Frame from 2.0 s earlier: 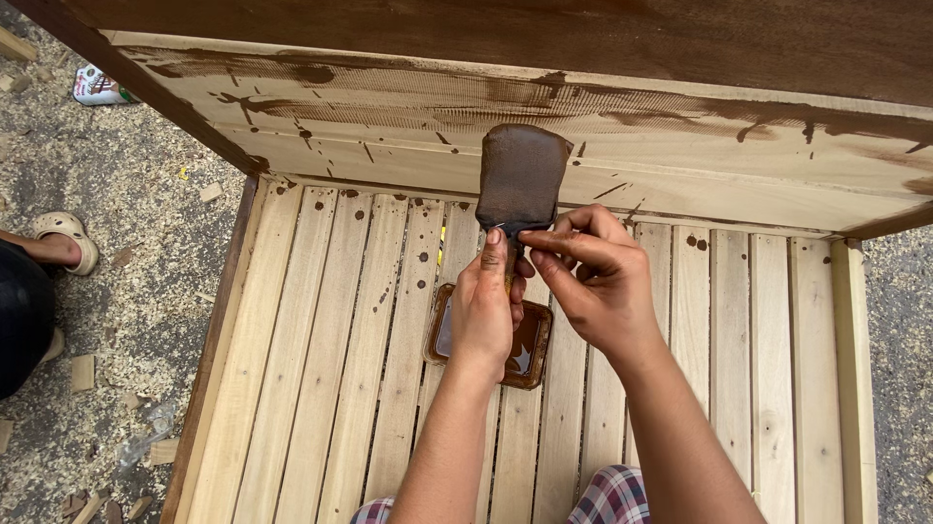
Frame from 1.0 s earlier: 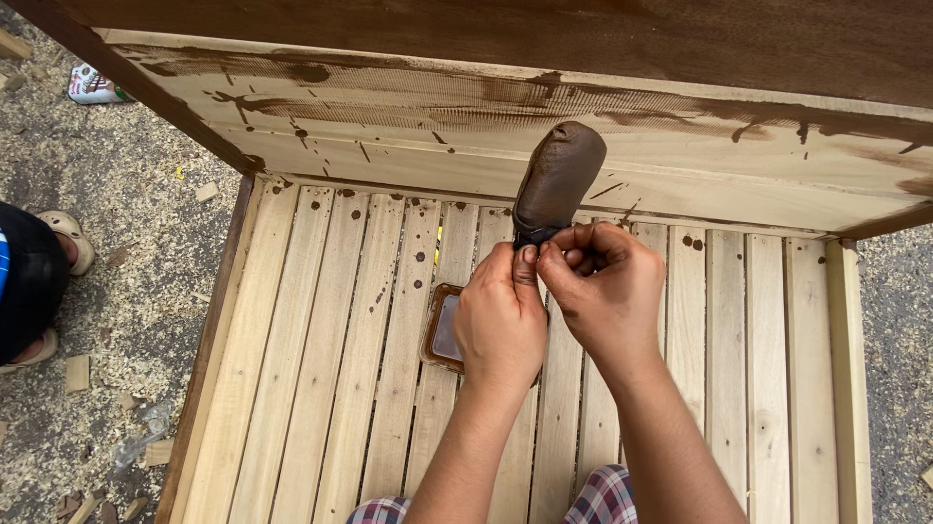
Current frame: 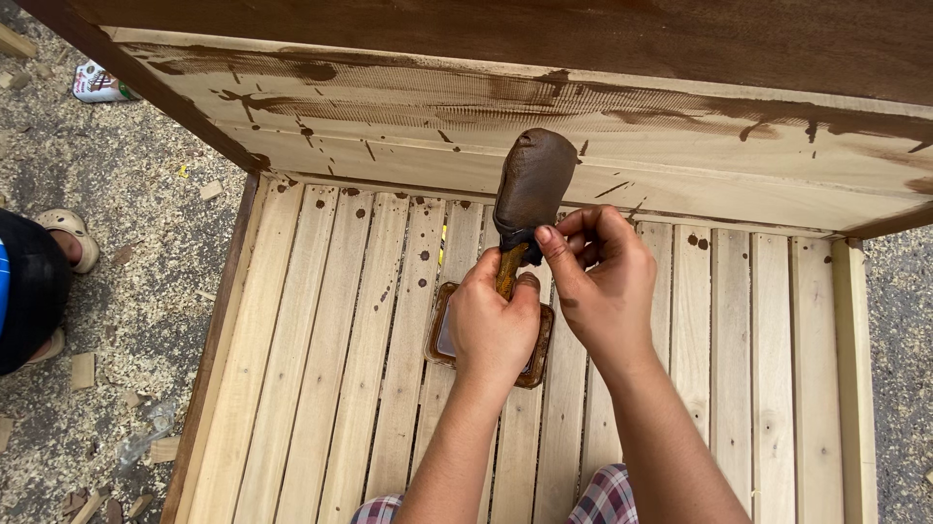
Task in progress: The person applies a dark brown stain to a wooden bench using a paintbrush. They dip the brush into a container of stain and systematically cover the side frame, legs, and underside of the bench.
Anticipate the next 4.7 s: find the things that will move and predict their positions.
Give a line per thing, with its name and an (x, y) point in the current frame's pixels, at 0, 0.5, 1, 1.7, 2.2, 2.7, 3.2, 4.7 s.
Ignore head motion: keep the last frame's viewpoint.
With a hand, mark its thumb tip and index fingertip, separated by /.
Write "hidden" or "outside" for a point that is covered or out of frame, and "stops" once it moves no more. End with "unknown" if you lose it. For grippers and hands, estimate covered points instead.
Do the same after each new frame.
cloth-wrapped paintbrush: (528, 208) (553, 211) (515, 220) (526, 235) (535, 219) (546, 233) (559, 239) (542, 258)
thin white rubber band: hidden hidden hidden hidden (558, 241) (546, 272) (537, 298) (524, 285)
left hand: (528, 276)/(523, 267) (526, 260)/(546, 284) (502, 248)/(519, 286) (527, 258)/(532, 285) (535, 259)/(527, 266) (523, 243)/(538, 301) (521, 261)/(545, 290) (524, 269)/(520, 256)
right hand: (538, 231)/(557, 238) (547, 230)/(562, 239) (553, 235)/(560, 253) (549, 247)/(557, 267) (557, 247)/(556, 270) (591, 227)/(590, 227) (577, 257)/(564, 262) (543, 294)/(533, 312)

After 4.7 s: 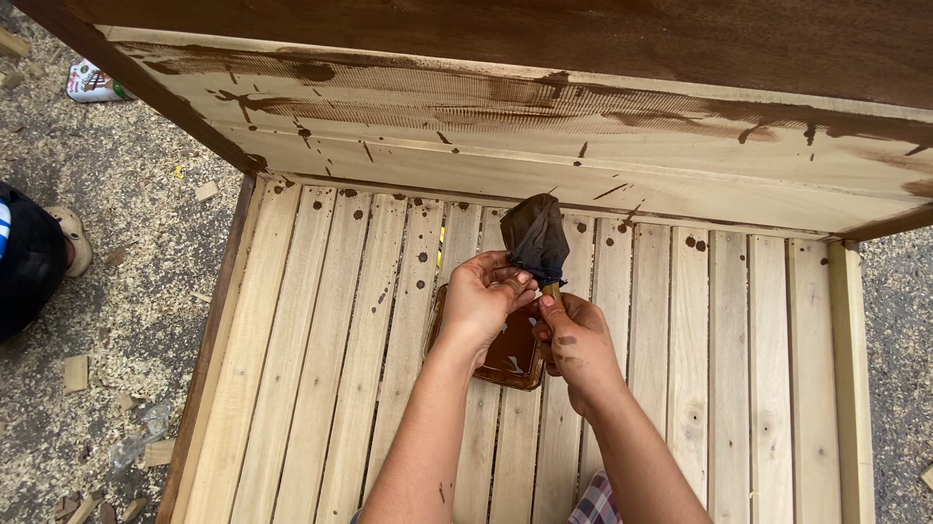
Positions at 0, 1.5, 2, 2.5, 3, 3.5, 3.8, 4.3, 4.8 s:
cloth-wrapped paintbrush: (541, 259) (493, 334) (515, 343) (575, 187) (729, 170) (839, 209) (627, 198) outside outside
thin white rubber band: (522, 287) hidden hidden (419, 260) (512, 253) (518, 265) (475, 260) (586, 271) (606, 266)
left hand: (523, 271)/(518, 257) (424, 295)/(423, 287) (425, 308)/(425, 298) (430, 267)/(427, 252) (517, 260)/(519, 244) (528, 272)/(530, 258) (485, 269)/(487, 254) (594, 280)/(597, 267) (617, 274)/(621, 258)
right hand: (541, 296)/(532, 314) (519, 345)/(527, 362) (545, 361)/(549, 374) (625, 217)/(625, 205) (783, 207)/(786, 207) (777, 258)/(803, 242) (630, 269)/(649, 241) (929, 301)/outside outside

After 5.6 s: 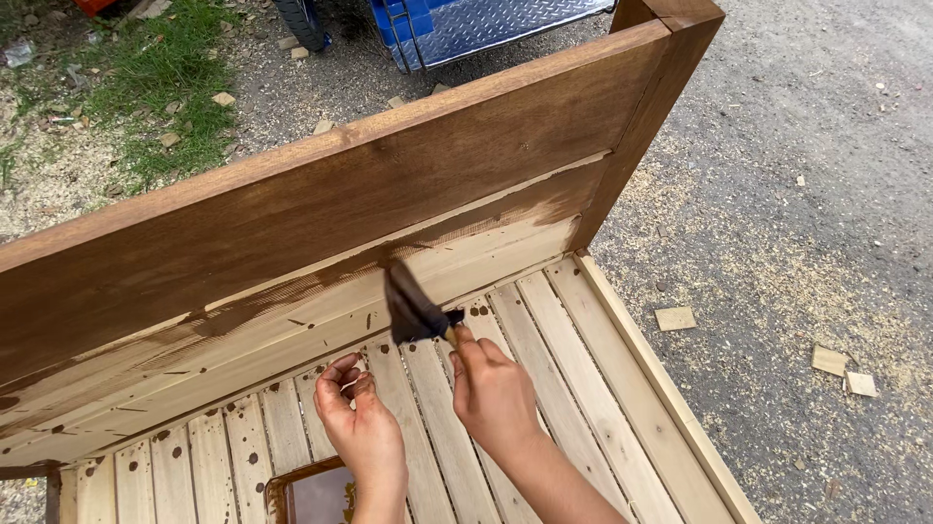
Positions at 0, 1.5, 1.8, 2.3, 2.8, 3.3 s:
cloth-wrapped paintbrush: (423, 313) (251, 352) (272, 316) (172, 339) (407, 256) (402, 250)
left hand: (363, 375)/(355, 361) (194, 467)/(187, 453) (184, 478)/(177, 462) (198, 466)/(197, 450) (230, 439)/(223, 424) (214, 443)/(209, 429)
right hand: (475, 343)/(477, 319) (269, 416)/(274, 390) (322, 347)/(316, 328) (243, 344)/(235, 326) (443, 264)/(435, 247) (442, 265)/(429, 244)

